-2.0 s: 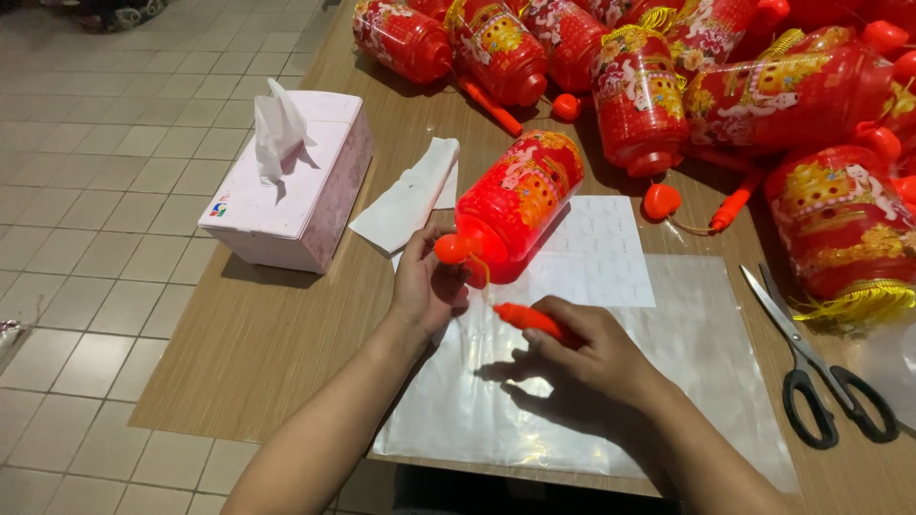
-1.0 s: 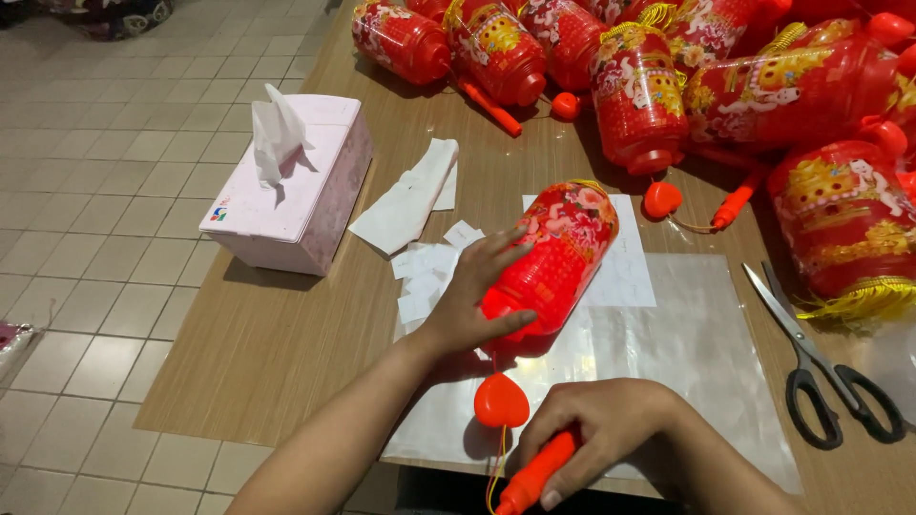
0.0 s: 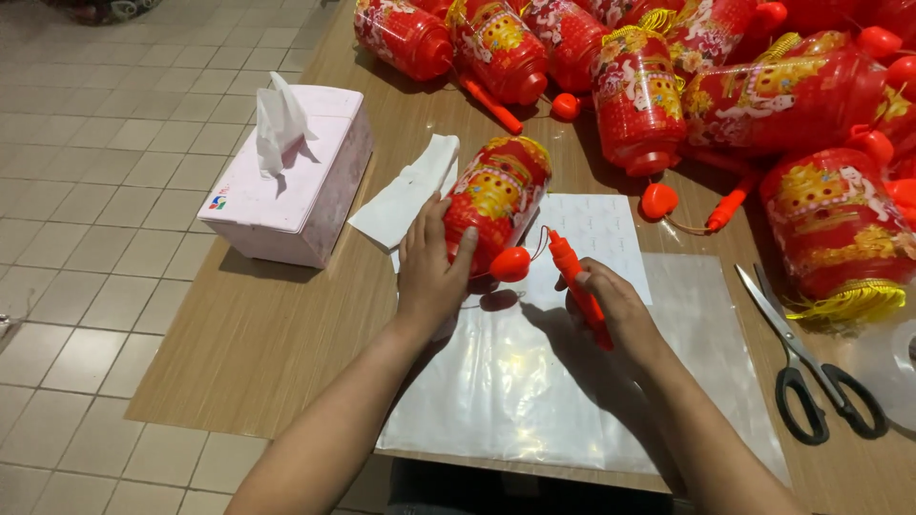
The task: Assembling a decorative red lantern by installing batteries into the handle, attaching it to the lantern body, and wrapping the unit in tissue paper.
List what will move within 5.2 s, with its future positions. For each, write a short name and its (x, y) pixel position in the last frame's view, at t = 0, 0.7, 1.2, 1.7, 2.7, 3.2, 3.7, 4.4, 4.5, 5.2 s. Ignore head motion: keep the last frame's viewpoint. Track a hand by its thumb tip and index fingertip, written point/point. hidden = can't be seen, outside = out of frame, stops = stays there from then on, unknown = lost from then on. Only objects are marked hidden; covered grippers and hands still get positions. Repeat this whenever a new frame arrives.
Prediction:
red handle tube: (584, 298) (574, 324) (560, 300) (556, 307) (559, 290) (557, 295) (569, 291) (578, 296) (581, 293) (610, 258)
red handle cap: (558, 246) (528, 295) (518, 286) (517, 286) (509, 275) (518, 290) (516, 284) (522, 292) (520, 285) (544, 331)
red heart ornament: (510, 265) hidden hidden hidden hidden hidden hidden hidden hidden (471, 284)
left hand: (471, 228)/(451, 200) (535, 313)/(538, 286) (525, 297)/(521, 282) (527, 305)/(526, 284) (520, 282)/(513, 273) (530, 309)/(529, 277) (527, 297)/(523, 271) (531, 302)/(524, 283) (525, 291)/(517, 281) (558, 353)/(561, 303)
right hand: (578, 272)/(561, 289) (552, 307)/(541, 335) (537, 318)/(537, 283) (544, 327)/(545, 321) (550, 313)/(554, 291) (549, 307)/(538, 289) (554, 299)/(556, 277) (565, 307)/(561, 280) (567, 306)/(565, 280) (586, 273)/(596, 245)

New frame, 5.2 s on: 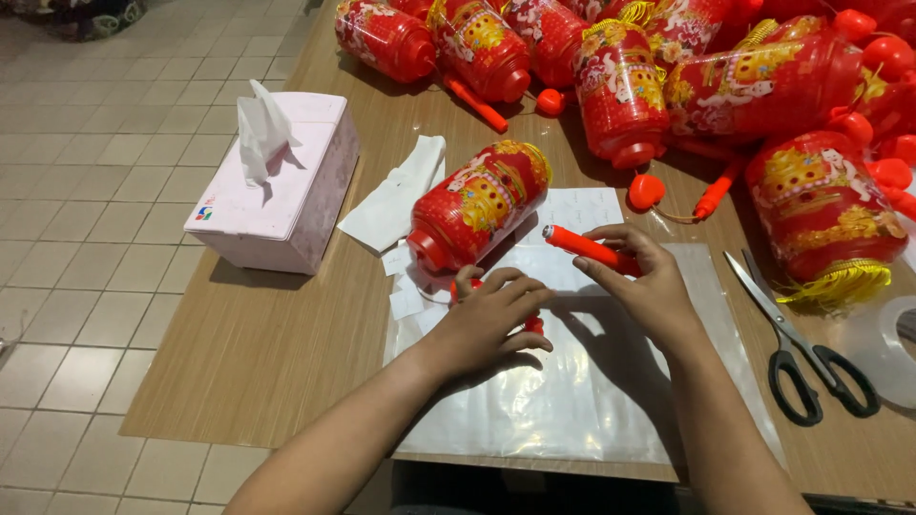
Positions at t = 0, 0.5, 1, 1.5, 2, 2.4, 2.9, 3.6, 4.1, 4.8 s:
red handle tube: (594, 250) (567, 290) (571, 259) (547, 279) (605, 233) (554, 278) (548, 266) stops
red handle cap: (534, 326) (540, 295) stops
blue and white battery: (548, 232) (501, 302) (501, 291) (506, 293) (497, 290) (490, 280) (503, 285) stops
blue and white battery: hidden hidden hidden (500, 317) (511, 300) (506, 288) (511, 302) (540, 272) (648, 211) (654, 220)
left hand: (552, 348)/(552, 298) (456, 243)/(544, 267) (468, 242)/(535, 271) (466, 249)/(538, 277) (487, 250)/(535, 269) (476, 245)/(522, 254) (485, 252)/(530, 259) (505, 270)/(530, 261) (512, 291)/(512, 269) (522, 280)/(532, 276)
right hand: (576, 267)/(584, 238) (565, 311)/(570, 285) (582, 258)/(592, 246) (558, 295)/(562, 252) (613, 233)/(634, 213) (558, 300)/(570, 283) (515, 320)/(511, 286) (545, 294)/(539, 266) (642, 215)/(658, 203) (630, 231)/(666, 192)

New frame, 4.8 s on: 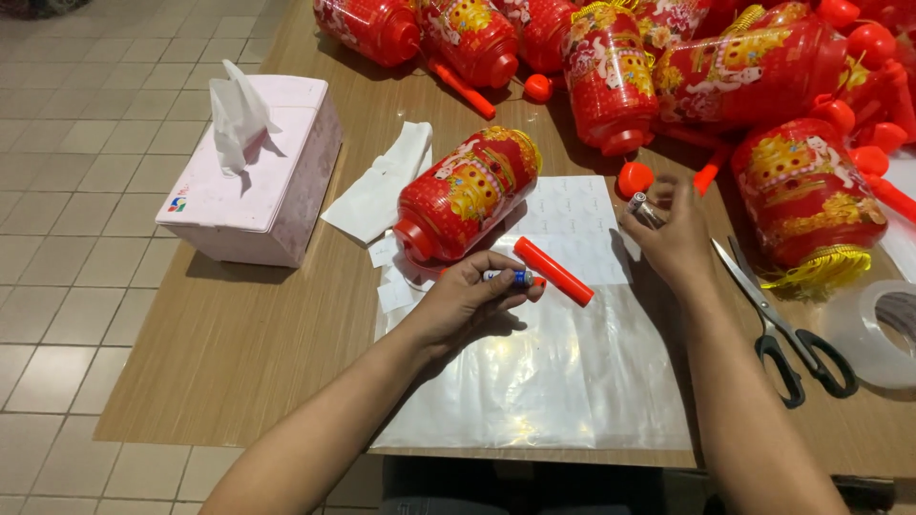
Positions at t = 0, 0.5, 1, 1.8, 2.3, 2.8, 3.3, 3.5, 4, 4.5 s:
red handle tube: (554, 270) (554, 270) (554, 270) (554, 270) (554, 270) (611, 252) (626, 272) (608, 272) (608, 275) (611, 283)
blue and white battery: (507, 276) (515, 291) (699, 172) (649, 207) (657, 210) stops
left hand: (516, 272)/(525, 268) (541, 300)/(524, 291) (543, 353)/(540, 340) (536, 328)/(546, 318) (534, 308)/(546, 283) (523, 291)/(527, 265) (515, 299)/(514, 270) (514, 302)/(513, 281) (513, 297)/(511, 276) (520, 303)/(517, 286)
right hand: (622, 221)/(657, 182) (523, 315)/(514, 282) (674, 189)/(698, 170) (638, 221)/(653, 204) (602, 241)/(617, 235) (590, 277)/(584, 258) (568, 296)/(553, 270) (566, 298)/(552, 271) (564, 296)/(548, 278) (573, 313)/(558, 292)

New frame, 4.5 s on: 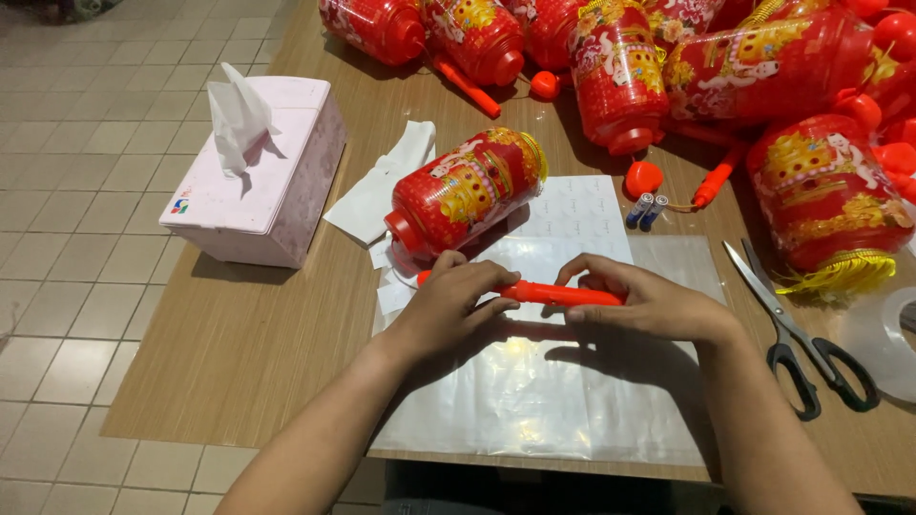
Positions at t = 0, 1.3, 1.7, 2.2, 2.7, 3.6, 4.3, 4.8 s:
red handle tube: (571, 296) (573, 309) (572, 311) (573, 312) (549, 298) (572, 293) (567, 293) (561, 293)
right hand: (570, 316)/(556, 293) (564, 310)/(554, 304) (567, 306)/(569, 315) (567, 304)/(570, 325) (571, 284)/(551, 295) (557, 314)/(548, 284) (564, 300)/(558, 286) (559, 295)/(549, 274)

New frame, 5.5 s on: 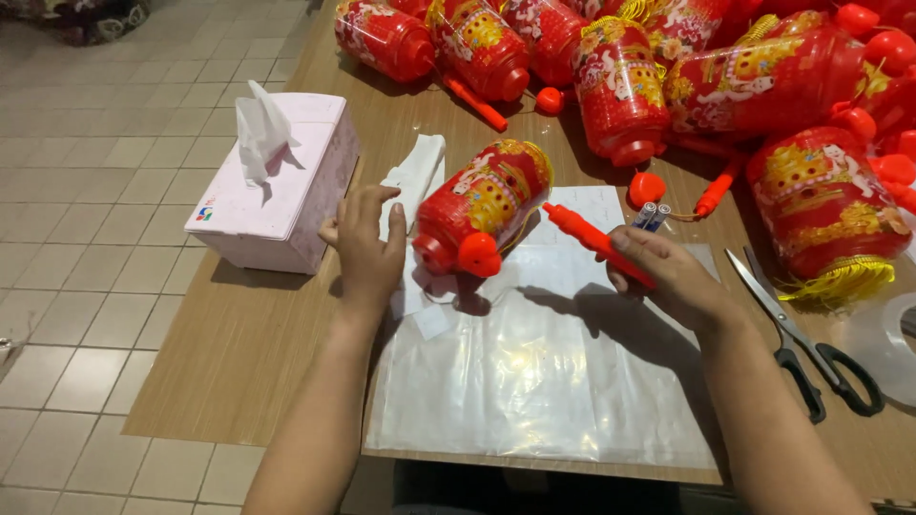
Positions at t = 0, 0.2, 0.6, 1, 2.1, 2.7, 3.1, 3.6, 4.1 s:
red decorated lantern: (484, 203) (488, 203) (488, 206) (522, 215) (522, 195) stops
red handle tube: (608, 248) (621, 235) (640, 230) (616, 233) (578, 304) (566, 264) (572, 283) (579, 307) hidden
red handle cap: (557, 215) (572, 200) (564, 230) (615, 299) hidden hidden hidden hidden hidden
red heart ornament: (478, 255) (509, 249) (513, 262) (563, 320) (549, 305) (549, 305) hidden hidden hidden
white tissue sheet: (414, 175) (397, 192) (377, 195) hidden (536, 251) (464, 211) (559, 257) (572, 276) (559, 292)
left hand: (397, 205)/(399, 193) (405, 243)/(387, 226) (352, 192)/(352, 207) (343, 237)/(349, 221) (535, 260)/(523, 257) (416, 217)/(422, 231) (575, 302)/(577, 270) (562, 287)/(525, 286) (558, 307)/(534, 322)
right hand: (618, 238)/(601, 257) (631, 239)/(615, 231) (653, 236)/(643, 222) (633, 212)/(591, 220) (575, 280)/(533, 272) (570, 279)/(543, 262) (611, 251)/(550, 252) (600, 258)/(553, 266) (553, 291)/(537, 274)

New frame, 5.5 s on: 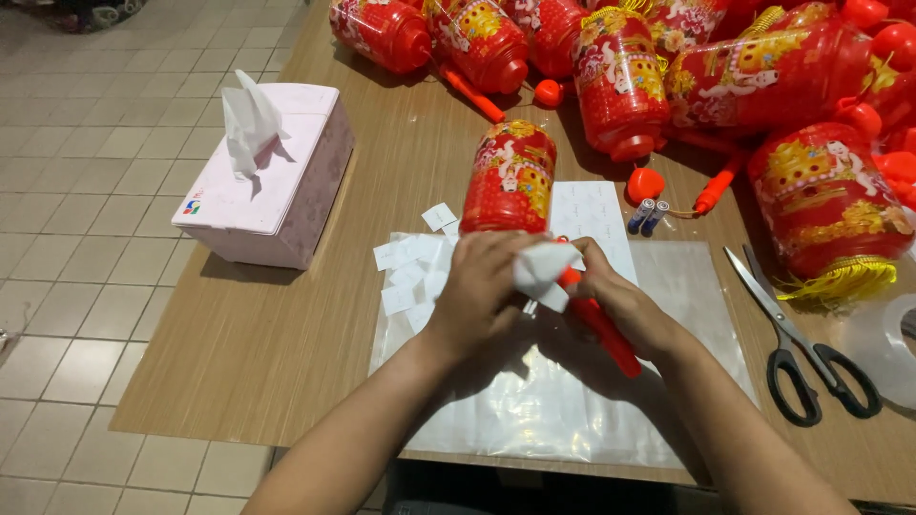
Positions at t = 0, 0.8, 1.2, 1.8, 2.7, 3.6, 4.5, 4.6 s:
red decorated lantern: (510, 183) (478, 192) (499, 194) stops
red handle tube: (607, 335) (573, 323) (601, 330) (610, 339) (623, 353) (623, 353) (588, 366) (580, 369)
red handle cap: (570, 279) (534, 301) (545, 298) hidden hidden hidden (551, 338) (533, 338)
red heart ornament: hidden hidden (500, 275) (502, 287) (562, 279) (562, 285) (551, 275) (552, 273)
white tissue sheet: (544, 272) (520, 268) (472, 251) (421, 237) (549, 267) (542, 277) (531, 269) (530, 264)
left hand: (531, 294)/(542, 263) (522, 279)/(523, 283) (453, 244)/(462, 228) (393, 201)/(404, 192) (543, 282)/(559, 253) (529, 293)/(554, 263) (521, 288)/(552, 253) (513, 283)/(556, 250)
right hand: (570, 294)/(559, 269) (548, 298)/(527, 318) (561, 321)/(555, 323) (519, 322)/(518, 272) (569, 258)/(524, 259) (567, 262)/(538, 262) (559, 267)/(551, 265) (562, 262)/(557, 257)

